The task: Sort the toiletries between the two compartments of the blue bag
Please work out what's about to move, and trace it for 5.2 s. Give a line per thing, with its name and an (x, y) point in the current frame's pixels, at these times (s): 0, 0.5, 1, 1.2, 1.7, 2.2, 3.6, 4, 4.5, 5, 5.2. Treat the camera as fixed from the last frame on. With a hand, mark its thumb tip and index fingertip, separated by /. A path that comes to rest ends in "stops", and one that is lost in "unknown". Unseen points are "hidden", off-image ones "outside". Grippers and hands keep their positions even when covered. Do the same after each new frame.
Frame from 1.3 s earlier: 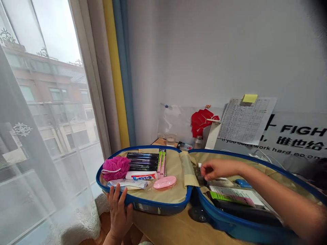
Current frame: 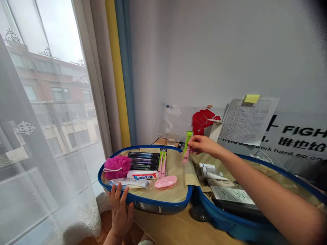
pink and green slim pack: (187, 147) (168, 161) (166, 163) (166, 163) (161, 160) stops
white tube: (207, 167) (207, 167) (207, 167) (207, 167) (207, 167) (207, 167) (209, 165) (155, 158) (140, 167) stops
right hand: (184, 142)/(187, 146) (165, 158)/(167, 159) (165, 160)/(168, 160) (164, 162)/(167, 163) (176, 146)/(180, 148) (214, 163)/(223, 169) (220, 163)/(221, 166) (160, 156)/(163, 156) (146, 168)/(148, 165) stops

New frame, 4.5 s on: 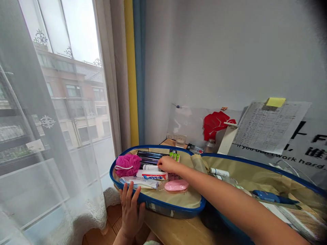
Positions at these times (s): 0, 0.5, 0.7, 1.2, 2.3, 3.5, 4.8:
gray tube with white cap: (227, 180) (227, 180) (227, 180) hidden (202, 150) (152, 164) (151, 163)
right hand: (155, 168)/(157, 166) (155, 170)/(158, 167) (155, 169)/(158, 167) (168, 158)/(170, 156) (199, 156)/(201, 153) (153, 169)/(155, 165) (172, 154)/(172, 151)

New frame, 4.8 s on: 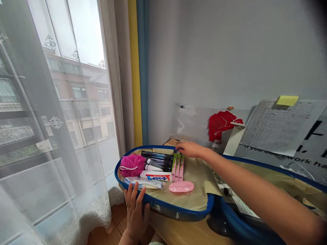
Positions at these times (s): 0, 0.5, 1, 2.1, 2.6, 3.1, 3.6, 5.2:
small white bottle: (226, 174) (226, 174) hidden (161, 162) stops
beige tube with dark cap: (239, 194) (239, 194) (239, 194) (239, 194) (239, 194) (239, 194) (235, 192) (148, 178)
right hand: (176, 154)/(176, 151) (221, 172)/(224, 170) unknown

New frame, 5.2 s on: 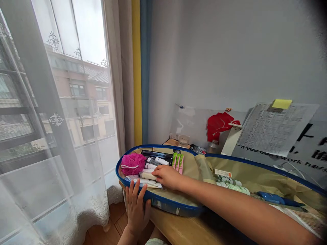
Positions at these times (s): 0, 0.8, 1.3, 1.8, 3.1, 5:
long white box: (296, 218) (296, 218) (296, 218) (252, 207) (146, 150) (149, 151)
large black bottle: (271, 227) (271, 227) (271, 227) (271, 227) hidden (267, 210)
right hand: (153, 181)/(153, 176) (216, 158)/(210, 158) (261, 205)/(245, 195) (278, 219)/(249, 204) (151, 154)/(152, 148) (286, 221)/(271, 206)

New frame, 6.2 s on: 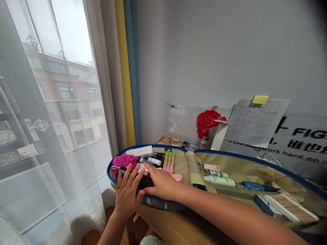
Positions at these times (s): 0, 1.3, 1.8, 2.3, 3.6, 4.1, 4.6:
small white and orange box: (212, 168) (210, 167) (193, 155) (163, 175) stops
left hand: (143, 187)/(143, 168) (137, 188)/(139, 173) stops
right hand: (141, 193)/(143, 162) (210, 168)/(212, 167) (196, 154)/(193, 152) (165, 175)/(167, 173) (213, 174)/(213, 171) unknown

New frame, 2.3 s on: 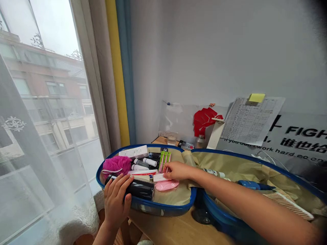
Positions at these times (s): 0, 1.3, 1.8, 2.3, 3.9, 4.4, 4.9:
clear bottle with label: (214, 173) (214, 173) hidden hidden (135, 164) stops
right hand: (161, 177)/(164, 174) (210, 173)/(210, 170) unknown

